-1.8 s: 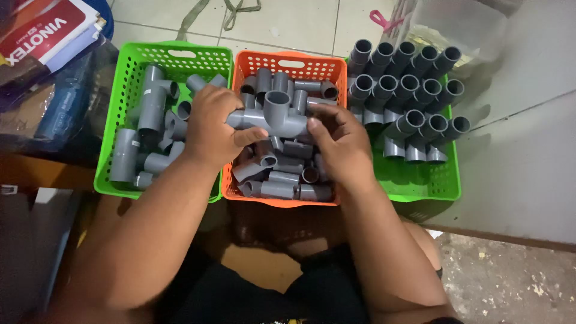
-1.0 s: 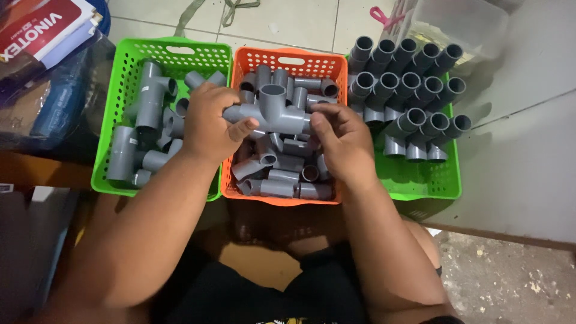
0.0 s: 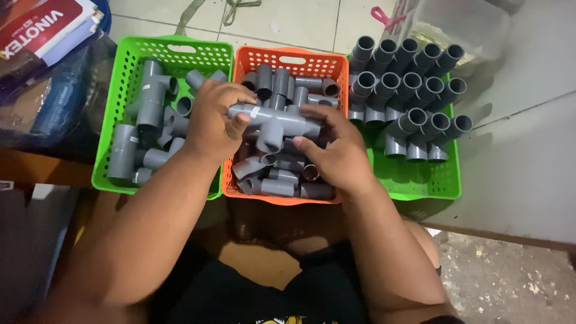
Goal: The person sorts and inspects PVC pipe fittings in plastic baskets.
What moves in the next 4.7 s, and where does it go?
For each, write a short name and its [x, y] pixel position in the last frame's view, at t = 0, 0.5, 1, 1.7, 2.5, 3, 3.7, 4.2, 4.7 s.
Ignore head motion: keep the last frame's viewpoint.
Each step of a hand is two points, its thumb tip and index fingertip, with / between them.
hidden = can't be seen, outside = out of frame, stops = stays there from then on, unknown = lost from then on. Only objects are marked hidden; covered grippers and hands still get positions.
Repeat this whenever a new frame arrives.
gray PVC tee fitting with short pipe ends: [273, 122] [274, 121] [279, 119] [293, 131] [300, 131] [306, 130] [306, 126] [315, 121] [312, 125]
left hand: [247, 106]/[256, 85] [248, 122]/[263, 104] [265, 127]/[255, 104] [270, 155]/[246, 115] [276, 175]/[252, 147] [280, 184]/[263, 160] [238, 219]/[231, 216] [241, 251]/[209, 244] [253, 274]/[229, 254]
right hand: [299, 140]/[304, 107] [303, 141]/[305, 100] [310, 118]/[309, 98] [326, 126]/[330, 103] [330, 123]/[328, 109] [342, 120]/[337, 106] [340, 120]/[339, 104] [351, 116]/[348, 103] [349, 121]/[348, 106]

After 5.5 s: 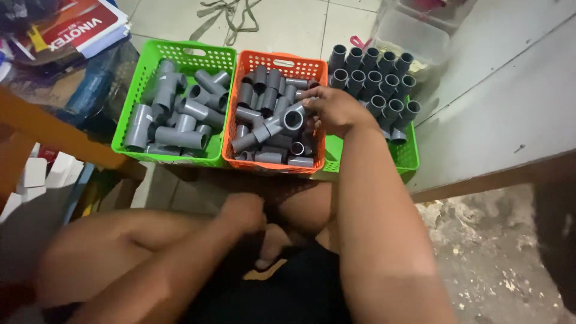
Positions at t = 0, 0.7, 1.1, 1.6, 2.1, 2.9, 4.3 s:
gray PVC tee fitting with short pipe ends: [286, 120] [273, 110] [276, 110] [290, 112] [283, 108] [270, 106] [266, 108]
left hand: [265, 219]/[254, 219] [284, 189]/[276, 186] [277, 187]/[266, 182] [297, 209]/[272, 202] [263, 148]/[243, 150] [252, 109]/[243, 97] [253, 106]/[243, 98]
right hand: [304, 103]/[299, 96] [292, 92]/[291, 86] [300, 93]/[297, 88] [318, 100]/[313, 92] [309, 99]/[305, 90] [305, 103]/[296, 96] [296, 116]/[292, 102]

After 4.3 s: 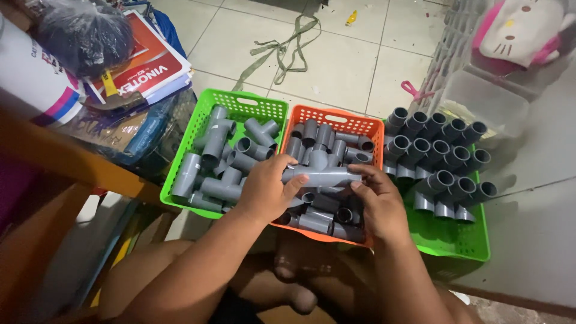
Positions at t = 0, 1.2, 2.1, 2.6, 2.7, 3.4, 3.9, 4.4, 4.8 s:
gray PVC tee fitting with short pipe ends: [320, 175] [324, 177] [325, 180] [331, 175] [332, 174] [326, 176] [325, 179] [335, 173] [329, 177]
left hand: [307, 175]/[296, 162] [319, 192]/[300, 164] [314, 185]/[296, 169] [314, 181]/[302, 160] [315, 181]/[311, 160] [314, 184]/[299, 161] [314, 186]/[301, 166] [310, 175]/[304, 155] [303, 174]/[291, 168]
right hand: [350, 185]/[347, 168] [349, 179]/[353, 163] [347, 185]/[349, 164] [352, 175]/[349, 163] [358, 175]/[355, 162] [360, 180]/[351, 165] [348, 181]/[347, 165] [362, 178]/[361, 161] [358, 185]/[359, 165]

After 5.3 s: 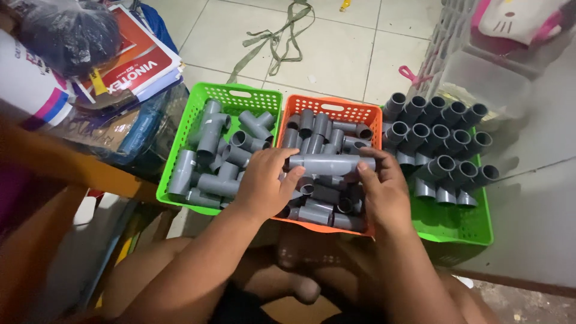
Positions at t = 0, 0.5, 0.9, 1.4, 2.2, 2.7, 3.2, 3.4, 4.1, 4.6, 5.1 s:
gray PVC tee fitting with short pipe ends: [330, 165] [330, 166] [325, 167] [323, 170] [321, 170] stops
right hand: [360, 167]/[361, 151] [362, 162]/[362, 151] [359, 164]/[356, 150] [354, 172]/[350, 154] [354, 173]/[353, 156] [357, 169]/[352, 157] [346, 177]/[351, 159] [343, 179]/[351, 170] [354, 169]/[347, 155] [345, 177]/[348, 159] [352, 170]/[351, 157]

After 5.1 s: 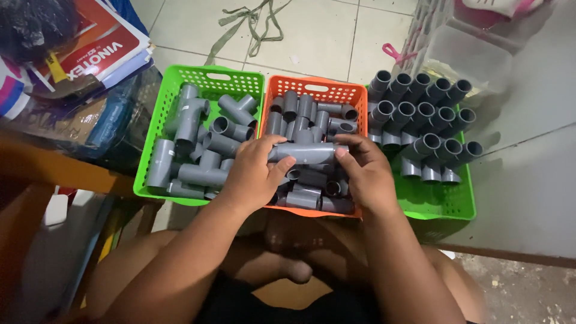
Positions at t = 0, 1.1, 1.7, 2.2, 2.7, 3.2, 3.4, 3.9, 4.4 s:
left hand: [292, 158]/[283, 140] [295, 168]/[286, 147] [280, 154]/[278, 143] [277, 154]/[272, 136] [277, 156]/[278, 146] [277, 157]/[280, 145] [278, 156]/[280, 149] [294, 160]/[279, 142] [297, 166]/[258, 148]
right hand: [339, 153]/[337, 140] [344, 148]/[339, 132] [322, 170]/[329, 157] [329, 158]/[337, 138] [329, 160]/[331, 144] [336, 151]/[333, 142] [330, 159]/[334, 142] stops

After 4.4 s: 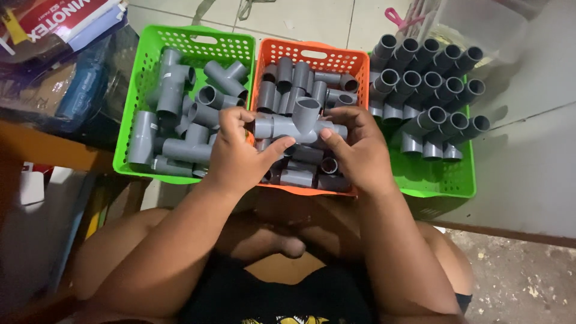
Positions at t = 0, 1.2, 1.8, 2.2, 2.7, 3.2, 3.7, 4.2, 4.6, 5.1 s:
left hand: [290, 140]/[247, 120] [285, 138]/[244, 121] [287, 137]/[266, 118] [295, 138]/[278, 111] [272, 128]/[260, 119] [271, 131]/[254, 116] [277, 135]/[264, 118] [285, 136]/[270, 118] [290, 140]/[271, 118] [280, 123]/[273, 109]
right hand: [324, 131]/[333, 110] [326, 139]/[330, 115] [334, 125]/[329, 116] [333, 128]/[334, 112] [327, 143]/[329, 120] [318, 153]/[319, 112] [323, 151]/[325, 118] [322, 151]/[325, 121] [333, 131]/[327, 115] [327, 143]/[329, 122]

